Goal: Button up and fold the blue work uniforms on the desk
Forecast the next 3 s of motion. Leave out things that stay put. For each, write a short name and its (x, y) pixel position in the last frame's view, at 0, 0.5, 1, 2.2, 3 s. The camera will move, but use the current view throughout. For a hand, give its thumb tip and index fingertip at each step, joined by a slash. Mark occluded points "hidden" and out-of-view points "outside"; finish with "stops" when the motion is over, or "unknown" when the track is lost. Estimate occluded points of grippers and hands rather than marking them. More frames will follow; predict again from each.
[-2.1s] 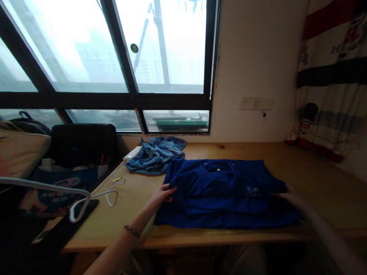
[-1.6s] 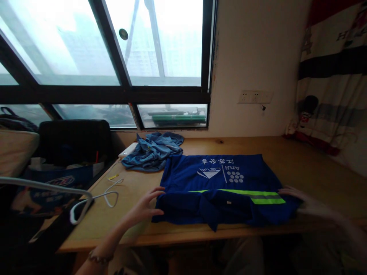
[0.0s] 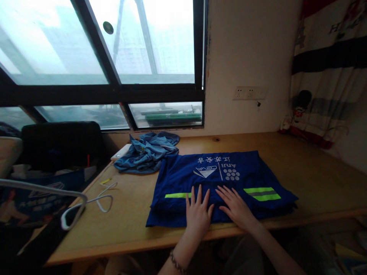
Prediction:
dark blue work shirt with white logo: (219, 187) (221, 186) (243, 178) (229, 184) (266, 171)
left hand: (212, 205)/(210, 189) (185, 215)/(184, 198) (202, 180)/(201, 170) (239, 233)/(231, 209) (278, 205)/(264, 181)
right hand: (222, 206)/(217, 190) (263, 198)/(262, 185) (283, 207)/(282, 198) (233, 214)/(230, 198) (267, 186)/(264, 177)

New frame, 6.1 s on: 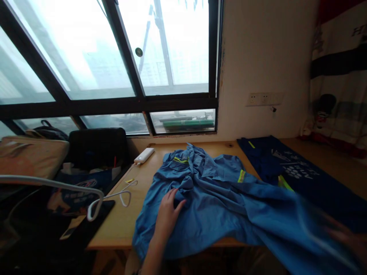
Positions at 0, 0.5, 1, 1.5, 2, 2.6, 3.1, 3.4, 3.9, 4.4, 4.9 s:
light blue button-up work shirt: (204, 200) (193, 205) (200, 205) (203, 207) (201, 214) (206, 204) (205, 196) stops
left hand: (183, 198)/(179, 187) (178, 263)/(185, 263) (197, 227)/(199, 221) (203, 195)/(198, 181) (200, 215)/(196, 199) (204, 175)/(202, 172) (204, 170)/(203, 172) (204, 168)/(201, 170) (203, 169)/(201, 170) (204, 168)/(202, 172) (201, 170)/(199, 171)

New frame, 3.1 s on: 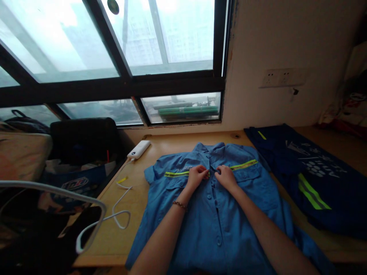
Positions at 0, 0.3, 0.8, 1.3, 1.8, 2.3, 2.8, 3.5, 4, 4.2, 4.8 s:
left hand: (210, 170)/(208, 172) (210, 169)/(206, 170) (209, 170)/(206, 170) (210, 169)/(207, 173) (207, 171)/(203, 171) (207, 170)/(200, 167) (209, 173)/(203, 167) (208, 163)/(207, 156) (206, 177)/(208, 170) (208, 184)/(209, 182) (209, 183)/(207, 182)
right hand: (217, 172)/(216, 172) (214, 172)/(211, 170) (213, 173)/(211, 172) (211, 171)/(209, 172) (213, 171)/(208, 169) (213, 173)/(207, 167) (214, 174)/(207, 167) (212, 190)/(216, 186) (215, 184)/(215, 185) (213, 182)/(214, 186) (211, 185)/(210, 186)

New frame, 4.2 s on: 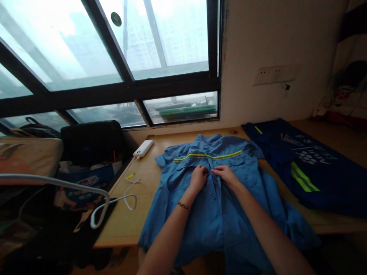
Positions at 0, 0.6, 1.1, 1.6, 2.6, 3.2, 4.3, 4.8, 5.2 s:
left hand: (208, 174)/(208, 173) (208, 172)/(206, 172) (211, 172)/(206, 172) (206, 173)/(202, 171) (204, 174)/(202, 170) (206, 173)/(203, 169) (210, 161)/(209, 157) (214, 177)/(215, 171) unknown
right hand: (212, 171)/(213, 175) (210, 173)/(209, 175) (209, 173)/(209, 175) (209, 173)/(207, 173) (211, 173)/(212, 172) (212, 172)/(206, 168) (217, 183)/(217, 181) (226, 171)/(222, 171) unknown

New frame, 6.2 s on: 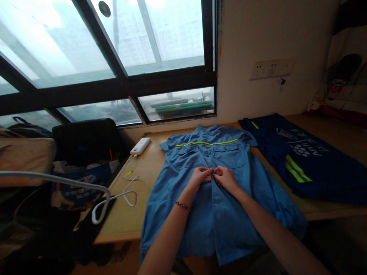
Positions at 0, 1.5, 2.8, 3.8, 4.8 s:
light blue button-up work shirt: (213, 182) (213, 182) (215, 171) stops
left hand: (213, 169)/(211, 172) (206, 173)/(204, 167) (212, 160)/(209, 156) (214, 174)/(212, 176) (215, 172)/(211, 172)
right hand: (214, 175)/(214, 174) (209, 175)/(209, 168) (214, 184)/(217, 182) (221, 171)/(217, 175) (215, 177)/(215, 177)

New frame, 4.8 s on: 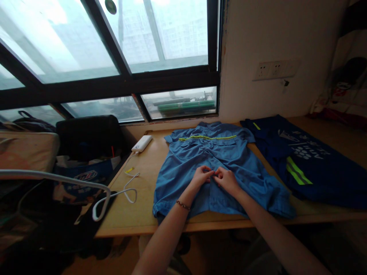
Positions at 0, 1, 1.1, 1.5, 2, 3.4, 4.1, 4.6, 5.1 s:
light blue button-up work shirt: (214, 168) (214, 168) (214, 168) (214, 168) (215, 168) (213, 158) stops
left hand: (216, 171)/(211, 171) (213, 170)/(208, 166) (213, 170)/(208, 166) (214, 173)/(209, 166) (213, 172)/(211, 166) (214, 175)/(212, 163) (220, 183)/(215, 183) (214, 178)/(212, 177) (214, 177)/(211, 176)
right hand: (215, 177)/(215, 176) (213, 175)/(212, 168) (213, 175)/(211, 168) (212, 177)/(212, 170) (210, 199)/(213, 195) unknown

